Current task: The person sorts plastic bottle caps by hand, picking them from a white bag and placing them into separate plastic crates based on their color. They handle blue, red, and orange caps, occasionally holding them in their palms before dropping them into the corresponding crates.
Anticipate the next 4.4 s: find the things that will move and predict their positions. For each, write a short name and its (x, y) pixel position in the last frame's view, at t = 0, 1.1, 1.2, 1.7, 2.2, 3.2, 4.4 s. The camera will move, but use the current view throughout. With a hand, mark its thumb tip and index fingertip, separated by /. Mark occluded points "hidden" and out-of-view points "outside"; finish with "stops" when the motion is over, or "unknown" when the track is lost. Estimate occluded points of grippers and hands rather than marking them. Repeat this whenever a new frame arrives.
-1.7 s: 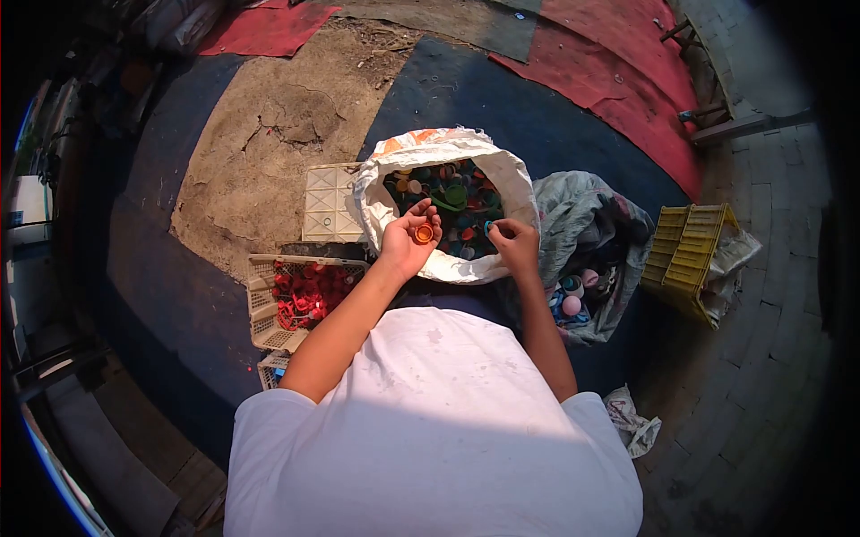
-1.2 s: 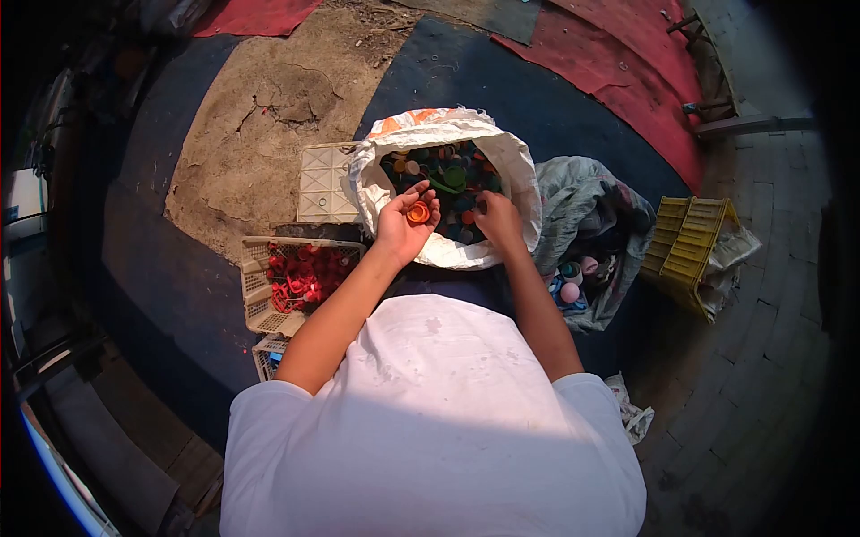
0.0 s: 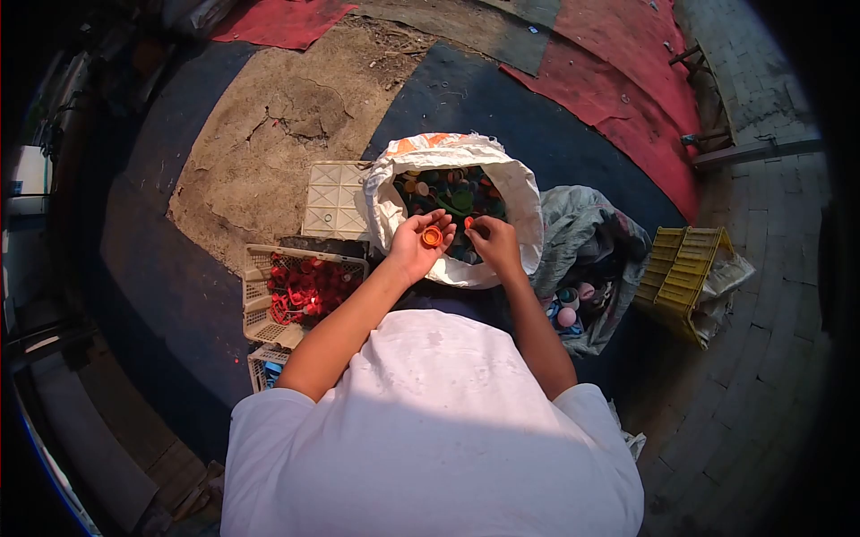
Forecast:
handful of orange bottle caps: (431, 238) (432, 239) (430, 240) (431, 233) (440, 231) (425, 267) (446, 248)
left hand: (427, 217)/(441, 212) (422, 214)/(444, 210) (421, 216)/(443, 212) (421, 209)/(441, 204) (427, 210)/(449, 207) (414, 245)/(433, 243) (437, 224)/(459, 212)
right hand: (470, 231)/(473, 227) (489, 196)/(492, 194) (491, 190)/(495, 192) (480, 190)/(483, 190) (462, 224)/(468, 219) (482, 182)/(485, 181) (461, 242)/(459, 231)

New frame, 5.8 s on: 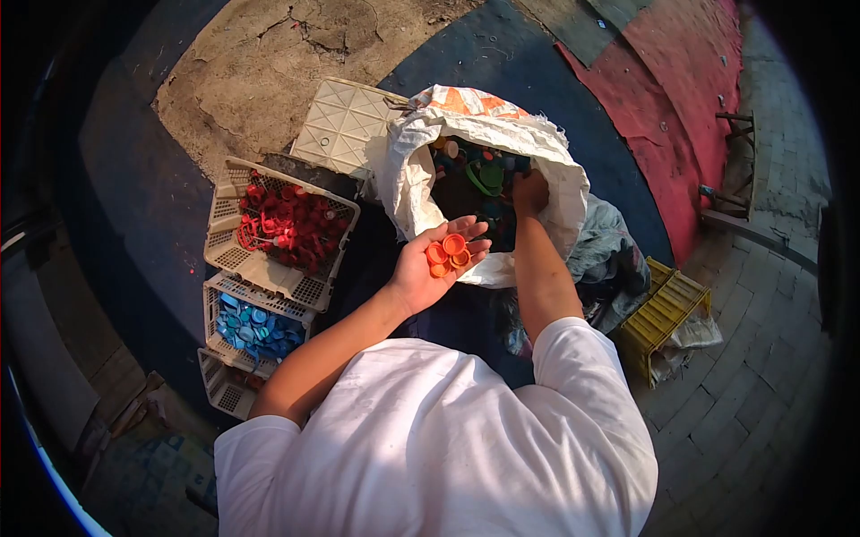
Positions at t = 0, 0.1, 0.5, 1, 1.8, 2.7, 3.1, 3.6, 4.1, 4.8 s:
right hand: (518, 171)/(525, 175) (516, 172)/(524, 177) (504, 200)/(509, 207) (524, 184)/(529, 180) (489, 199)/(490, 196) (463, 146)/(471, 135) (456, 139)/(469, 122) (485, 186)/(489, 179) (499, 240)/(501, 229) (487, 157)/(491, 143)

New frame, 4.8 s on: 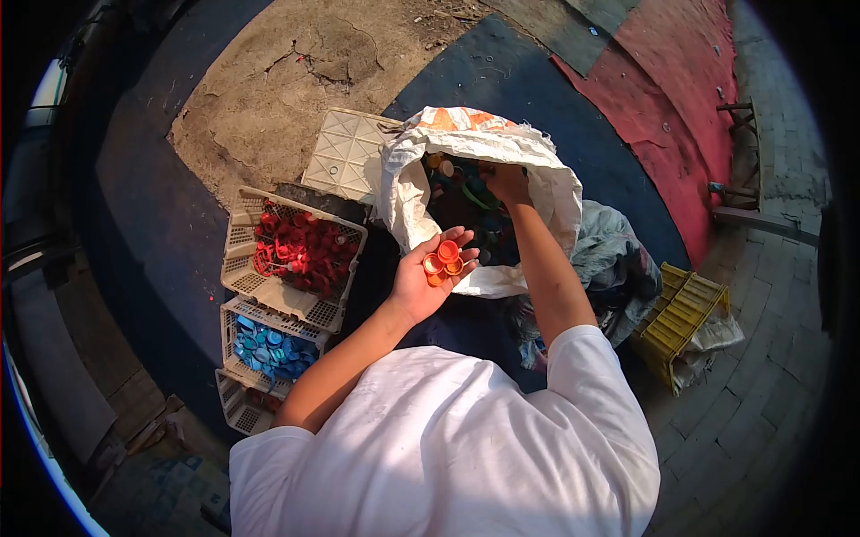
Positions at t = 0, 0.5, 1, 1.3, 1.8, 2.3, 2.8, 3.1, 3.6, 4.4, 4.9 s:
handful of orange bottle caps: (443, 262) (444, 262) (444, 258) (440, 252) (436, 244) (443, 241) (458, 218) (436, 226) (385, 263) (316, 407) (301, 419)
teal bottle cap: hidden hidden hidden (477, 191) (467, 238) hidden hidden hidden hidden hidden hidden
left hand: (435, 236)/(458, 230) (434, 235)/(457, 229) (437, 233)/(458, 228) (433, 232)/(453, 225) (428, 232)/(449, 223) (435, 232)/(459, 221) (418, 222)/(453, 192) (377, 243)/(404, 211) (312, 326)/(313, 287) (289, 493)/(279, 482) (275, 491)/(265, 480)
right hand: (483, 172)/(485, 158) (480, 175)/(483, 159) (477, 164)/(487, 148) (476, 195)/(475, 185) (464, 254)/(479, 246) (493, 216)/(481, 200) (514, 214)/(488, 172) (458, 230)/(444, 181) (333, 288)/(332, 248) (283, 481)/(269, 462) (264, 475)/(256, 460)

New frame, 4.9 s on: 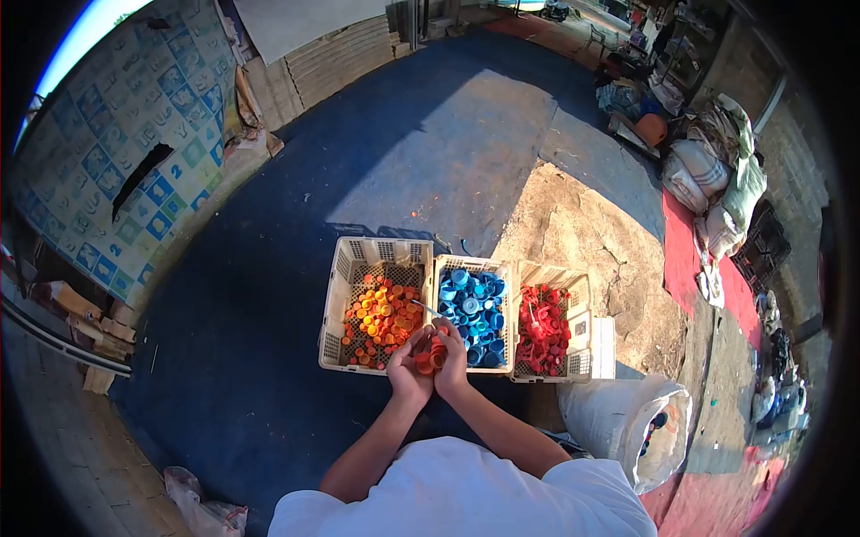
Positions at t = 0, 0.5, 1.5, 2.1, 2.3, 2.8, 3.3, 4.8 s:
handful of orange bottle caps: (430, 357) (399, 333) (370, 332) (374, 323) (382, 318) (382, 318) (382, 318) hidden
left hand: (407, 344)/(422, 330) (375, 307)/(388, 297) (333, 295)/(349, 296) (332, 284)/(349, 283) (332, 284)/(350, 283) (371, 299)/(383, 302) (475, 389)/(485, 393) (662, 440)/(664, 442)
right hand: (443, 333)/(442, 318) (402, 300)/(405, 293) (360, 303)/(364, 300) (370, 298)/(372, 297) (373, 300)/(379, 304) (393, 321)/(394, 315) (464, 441)/(469, 433) (634, 470)/(635, 468)

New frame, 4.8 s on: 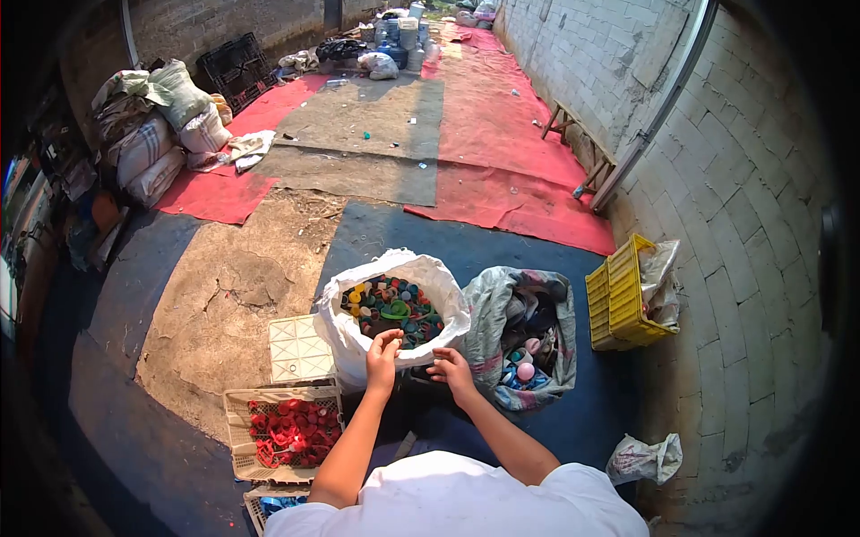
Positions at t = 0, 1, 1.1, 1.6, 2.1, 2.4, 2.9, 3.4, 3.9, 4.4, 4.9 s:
handful of teal bottle caps: hidden hidden hidden hidden (407, 305) (395, 312) (395, 315) (399, 314) (398, 323) (384, 333) (384, 338)
left hand: (396, 340)/(398, 331) (410, 345)/(404, 339) (411, 347)/(405, 341) (405, 350)/(401, 345) (400, 335)/(395, 323) (372, 307)/(383, 306) (379, 301)/(391, 301) (375, 304)/(385, 299) (386, 309)/(395, 307) (368, 318)/(379, 313) (365, 324)/(381, 317)
right hand: (436, 361)/(434, 352) (420, 322)/(417, 317) (418, 319)/(413, 314) (413, 324)/(401, 318) (408, 309)/(407, 301) (398, 316)/(393, 305) (398, 322)/(392, 308) (411, 311)/(408, 299) (406, 313)/(408, 306) (412, 318)/(415, 304) (371, 318)/(367, 313)

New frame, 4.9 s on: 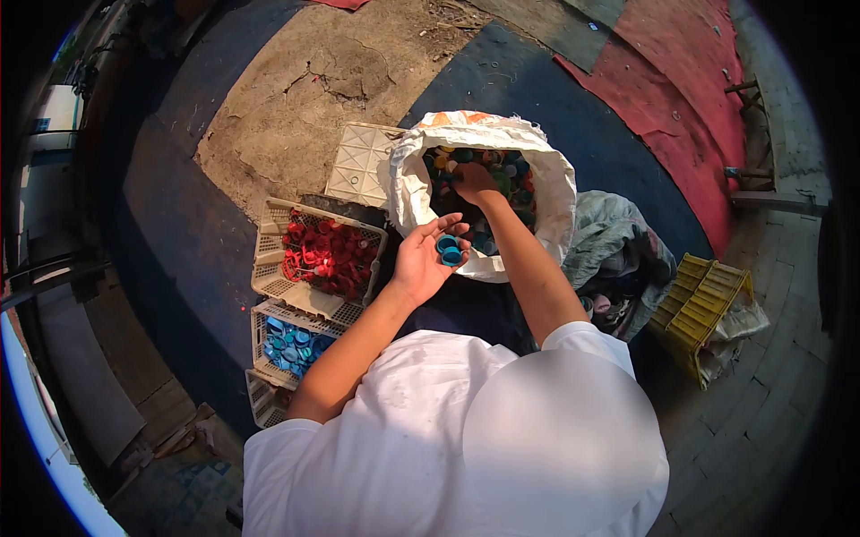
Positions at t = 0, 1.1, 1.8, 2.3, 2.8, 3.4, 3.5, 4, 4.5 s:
handful of teal bottle caps: (449, 250) (472, 246) (450, 234) (429, 239) (432, 241) (429, 242) (429, 242) (434, 232) (444, 218)
left hand: (433, 220)/(459, 217) (462, 213)/(489, 217) (439, 204)/(463, 205) (417, 212)/(440, 208) (422, 215)/(444, 211) (420, 217)/(442, 212) (420, 217)/(442, 211) (424, 206)/(447, 202) (435, 192)/(456, 188)
right hand: (455, 183)/(455, 173) (508, 231)/(511, 223) (492, 188)/(500, 181) (460, 168)/(469, 153) (470, 175)/(477, 162) (476, 185)/(482, 171) (476, 185)/(483, 171) (485, 184)/(492, 177) (508, 188)/(512, 181)

